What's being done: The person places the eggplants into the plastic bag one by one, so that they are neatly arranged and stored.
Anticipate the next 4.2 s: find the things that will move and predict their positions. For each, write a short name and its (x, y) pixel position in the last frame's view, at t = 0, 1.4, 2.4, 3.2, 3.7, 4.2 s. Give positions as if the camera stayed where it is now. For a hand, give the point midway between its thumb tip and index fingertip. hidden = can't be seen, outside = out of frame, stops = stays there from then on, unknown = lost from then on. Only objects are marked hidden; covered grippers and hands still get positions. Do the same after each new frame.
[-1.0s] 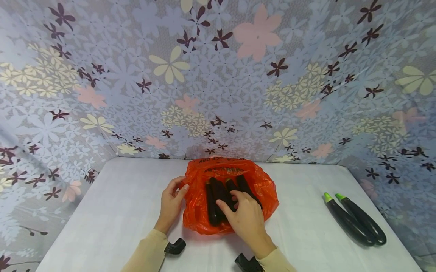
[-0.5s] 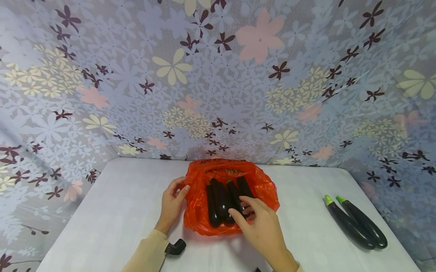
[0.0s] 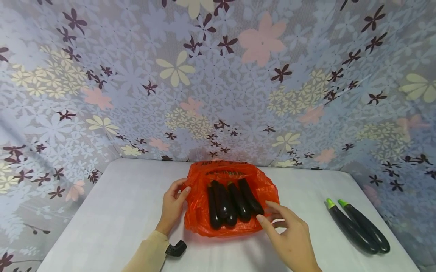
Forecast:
right hand: (266, 207) (326, 214) (370, 225) (366, 236) (368, 237) unknown

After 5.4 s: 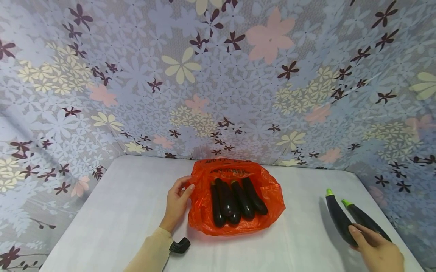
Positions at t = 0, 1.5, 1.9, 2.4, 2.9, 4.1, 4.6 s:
dark purple eggplant with green stem: (342, 220) (310, 212) (303, 211) (290, 210) (272, 213) (253, 207) (248, 204)
right hand: (359, 227) (328, 217) (321, 216) (307, 216) (288, 217) (265, 211) (258, 206)

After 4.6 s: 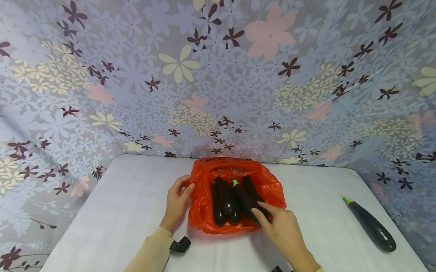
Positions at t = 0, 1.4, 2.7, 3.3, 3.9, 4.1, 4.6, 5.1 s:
dark purple eggplant with green stem: (249, 203) (241, 197) stops
right hand: (259, 205) (252, 193) (254, 196) (270, 203) (300, 202) (312, 203) (335, 204) (358, 203)

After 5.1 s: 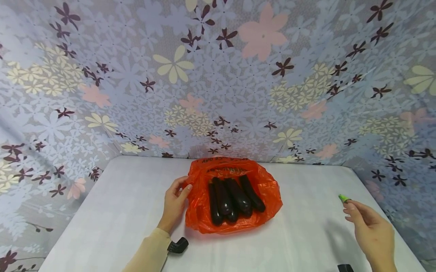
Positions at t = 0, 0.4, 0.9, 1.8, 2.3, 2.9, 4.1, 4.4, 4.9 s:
dark purple eggplant with green stem: (354, 206) (354, 206) (354, 206) (354, 206) (362, 226) (358, 223) (324, 219) (315, 218) (304, 217)
right hand: (353, 201) (374, 205) (391, 214) (383, 226) (383, 225) (381, 223) (350, 208) (344, 208) (333, 208)

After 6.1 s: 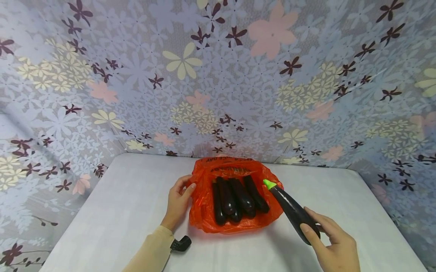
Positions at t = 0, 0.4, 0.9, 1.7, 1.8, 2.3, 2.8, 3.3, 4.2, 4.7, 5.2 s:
dark purple eggplant with green stem: (293, 212) (286, 210) (275, 209) (269, 204) (269, 204) (266, 200) (262, 196) (257, 193) (253, 191) stops
right hand: (307, 213) (299, 211) (288, 210) (279, 204) (279, 204) (275, 201) (270, 196) (266, 194) (261, 191) stops

